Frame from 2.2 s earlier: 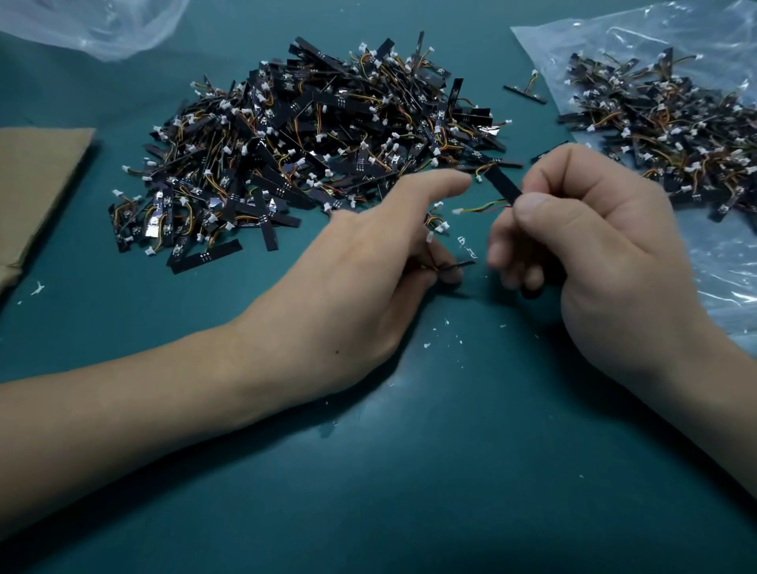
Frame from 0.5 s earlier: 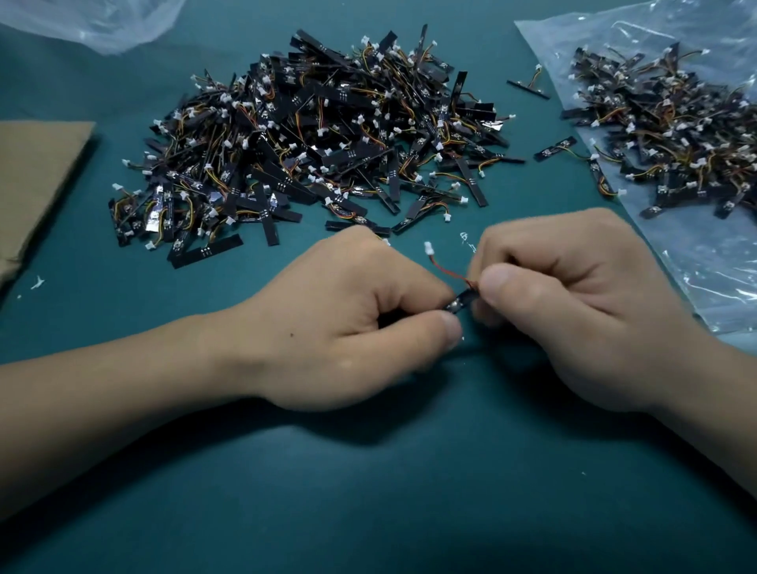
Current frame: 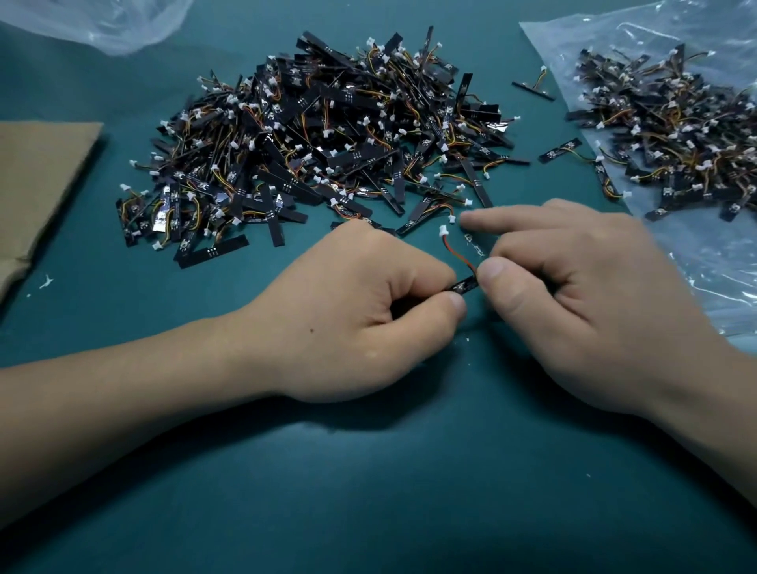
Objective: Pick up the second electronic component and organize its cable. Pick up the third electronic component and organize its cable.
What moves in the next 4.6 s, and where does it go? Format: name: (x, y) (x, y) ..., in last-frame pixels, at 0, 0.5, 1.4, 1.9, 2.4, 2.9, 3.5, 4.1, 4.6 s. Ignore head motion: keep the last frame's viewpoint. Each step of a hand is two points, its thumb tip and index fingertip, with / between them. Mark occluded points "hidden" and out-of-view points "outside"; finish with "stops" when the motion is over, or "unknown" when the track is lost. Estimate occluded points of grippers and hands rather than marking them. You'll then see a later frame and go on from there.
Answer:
black circuit strip with wired white connector: (466, 285) (468, 250) (466, 260) (475, 268) (479, 295) (481, 301) (649, 125) (583, 198) (583, 198)
left hand: (451, 288)/(399, 329) (448, 245)/(438, 295) (437, 254)/(435, 299) (445, 260)/(442, 306) (444, 289)/(431, 332) (452, 294)/(427, 334) (430, 248)/(450, 209) (424, 259)/(441, 259) (425, 263)/(450, 249)
right hand: (493, 250)/(518, 304) (490, 232)/(532, 288) (489, 256)/(493, 313) (495, 258)/(502, 325) (488, 281)/(514, 343) (491, 288)/(507, 344) (573, 141)/(531, 126) (467, 254)/(453, 251) (456, 267)/(446, 250)

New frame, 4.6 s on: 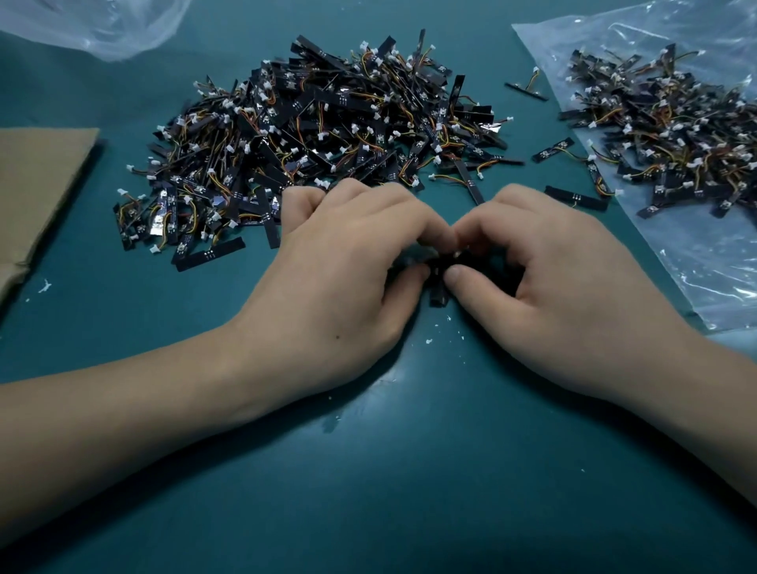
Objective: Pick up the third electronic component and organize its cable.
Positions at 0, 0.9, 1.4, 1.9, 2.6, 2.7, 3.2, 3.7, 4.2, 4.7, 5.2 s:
black circuit strip with wired white connector: (447, 260) (473, 209) (463, 214) (423, 173) (454, 214) (457, 215) (466, 248) (462, 246) (454, 263) (448, 265) (462, 271)
black circuit strip with wired white connector: (438, 290) (506, 240) (507, 256) (481, 290) (451, 296) (451, 296) hidden hidden hidden hidden hidden
left hand: (420, 263)/(445, 249) (492, 377)/(520, 324) (449, 280)/(413, 178) (414, 195)/(408, 210) (442, 226)/(434, 231) (440, 227)/(433, 236) (451, 261)/(437, 267) (447, 244)/(444, 257) (428, 259)/(433, 299) (417, 259)/(392, 307) (440, 262)/(401, 312)
right hand: (451, 267)/(441, 251) (497, 191)/(515, 188) (489, 202)/(507, 197) (451, 257)/(465, 188) (477, 234)/(499, 274) (469, 249)/(495, 302) (478, 218)/(485, 237) (471, 239)/(469, 288) (473, 249)/(464, 294) (461, 259)/(470, 313) (479, 261)/(477, 317)

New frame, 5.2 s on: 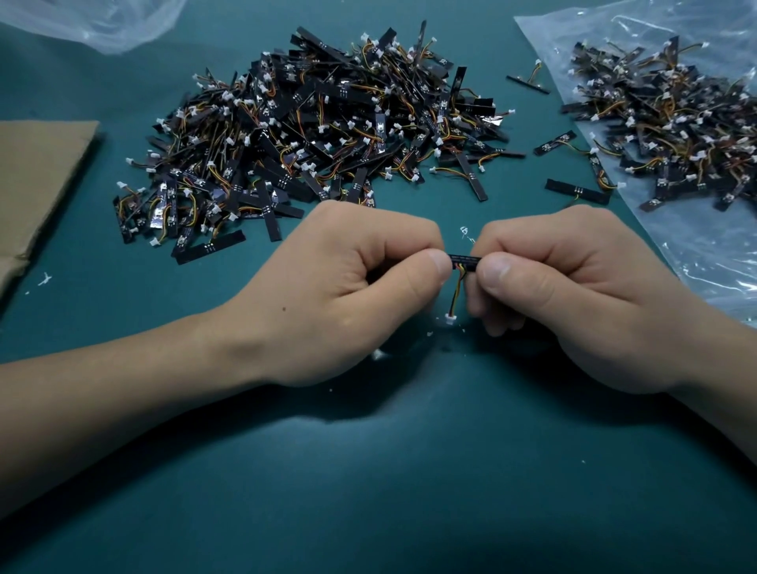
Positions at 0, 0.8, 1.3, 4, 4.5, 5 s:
black circuit strip with wired white connector: (462, 262) (463, 278) (459, 285) hidden hidden hidden
black circuit strip with wired white connector: hidden hidden hidden hidden (455, 244) (482, 275)
left hand: (441, 252)/(402, 304) (432, 278)/(395, 319) (433, 274)/(388, 316) (427, 266)/(442, 263) (437, 225)/(431, 236) (449, 262)/(435, 279)
right hand: (480, 251)/(477, 307) (477, 268)/(494, 319) (476, 274)/(494, 327) (450, 247)/(457, 260) (463, 227)/(461, 231) (450, 289)/(449, 231)

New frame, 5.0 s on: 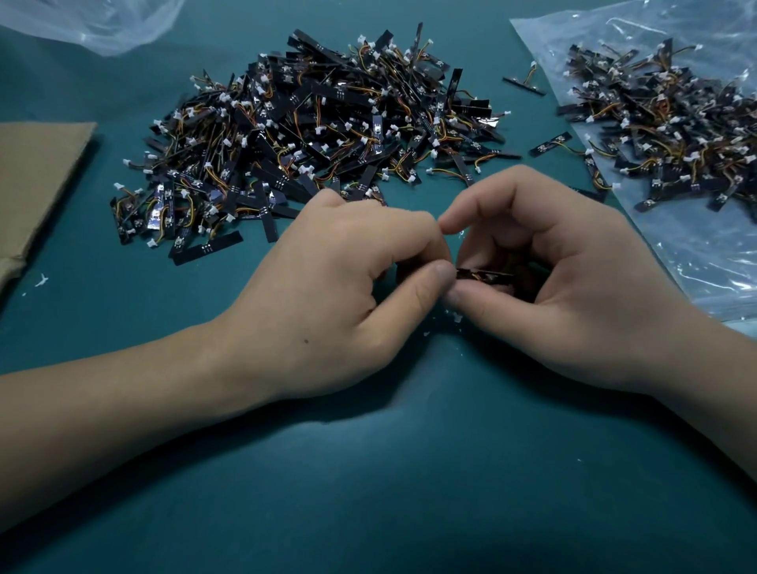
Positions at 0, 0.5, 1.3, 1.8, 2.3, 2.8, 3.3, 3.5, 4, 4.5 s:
black circuit strip with wired white connector: (479, 275) (455, 236) (472, 264) (476, 266) (461, 264) (463, 267) (463, 272) (464, 261) (467, 260) (462, 249)
left hand: (446, 262)/(433, 279) (421, 224)/(411, 255) (446, 262)/(423, 288) (438, 255)/(432, 282) (432, 242)/(406, 299) (433, 249)/(395, 299) (437, 252)/(389, 303) (427, 246)/(391, 298) (438, 241)/(412, 298) (429, 232)/(390, 292)
right hand: (447, 289)/(446, 231) (467, 229)/(461, 266) (485, 253)/(484, 306) (443, 281)/(469, 314) (474, 253)/(465, 298) (478, 255)/(463, 306) (476, 256)/(474, 310) (463, 266)/(470, 302) (445, 276)/(471, 299) (486, 243)/(481, 293)

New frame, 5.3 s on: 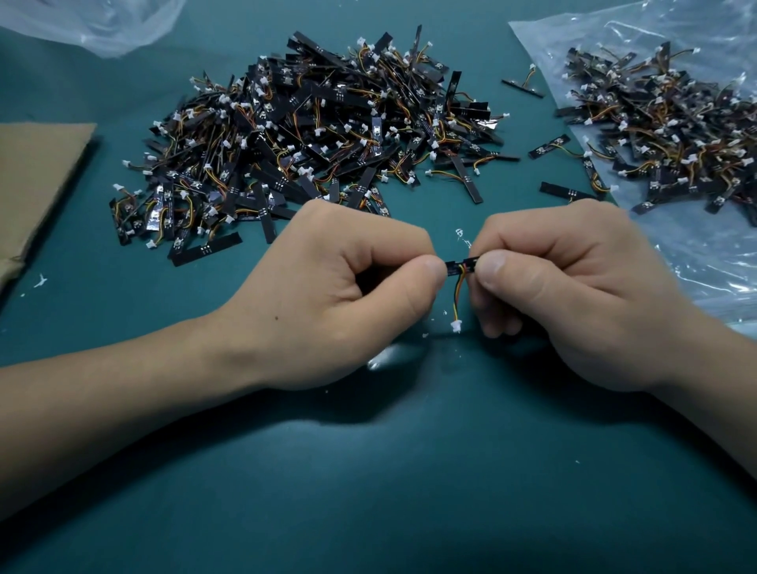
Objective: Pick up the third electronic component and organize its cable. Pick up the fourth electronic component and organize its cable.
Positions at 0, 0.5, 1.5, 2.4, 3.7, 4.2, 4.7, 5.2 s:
black circuit strip with wired white connector: (460, 266) (460, 270) (458, 269) (462, 292) hidden hidden hidden hidden
left hand: (429, 253)/(393, 306) (429, 263)/(395, 311) (426, 261)/(402, 304) (435, 273)/(395, 316) (419, 304)/(431, 285) (401, 267)/(435, 253) (426, 287)/(441, 327) (406, 227)/(423, 215)
right hand: (483, 252)/(482, 303) (478, 253)/(481, 309) (477, 263)/(473, 310) (474, 279)/(521, 319) (445, 261)/(411, 240) (427, 286)/(428, 266) (430, 310)/(431, 290) (443, 266)/(472, 301)

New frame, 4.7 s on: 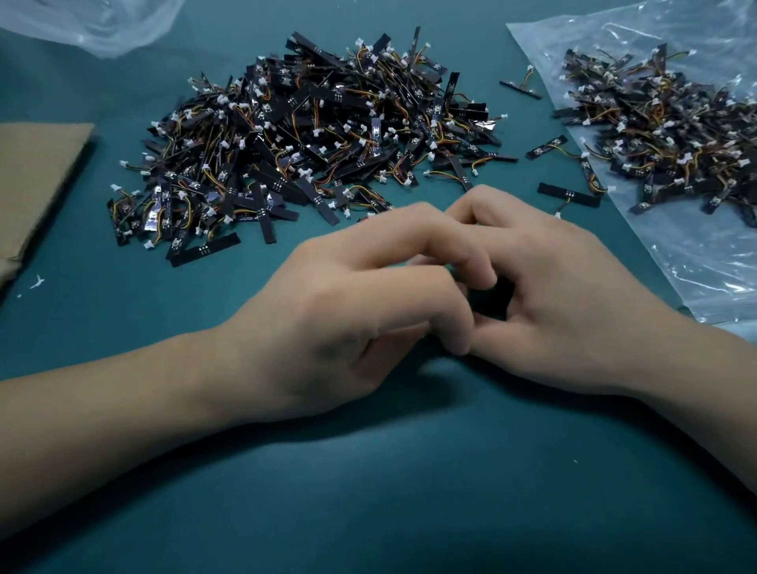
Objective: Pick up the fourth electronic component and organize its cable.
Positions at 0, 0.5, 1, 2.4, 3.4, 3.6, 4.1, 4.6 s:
black circuit strip with wired white connector: hidden (436, 260) (444, 257) (452, 247) (448, 251) (448, 254) (447, 252) (445, 248)
left hand: (424, 286)/(439, 327) (404, 227)/(421, 215) (434, 231)/(430, 236) (425, 241)/(431, 283) stops
right hand: (428, 310)/(429, 290) (441, 266)/(470, 301) (443, 252)/(440, 287) (472, 236)/(477, 285) (464, 245)/(478, 295) stops

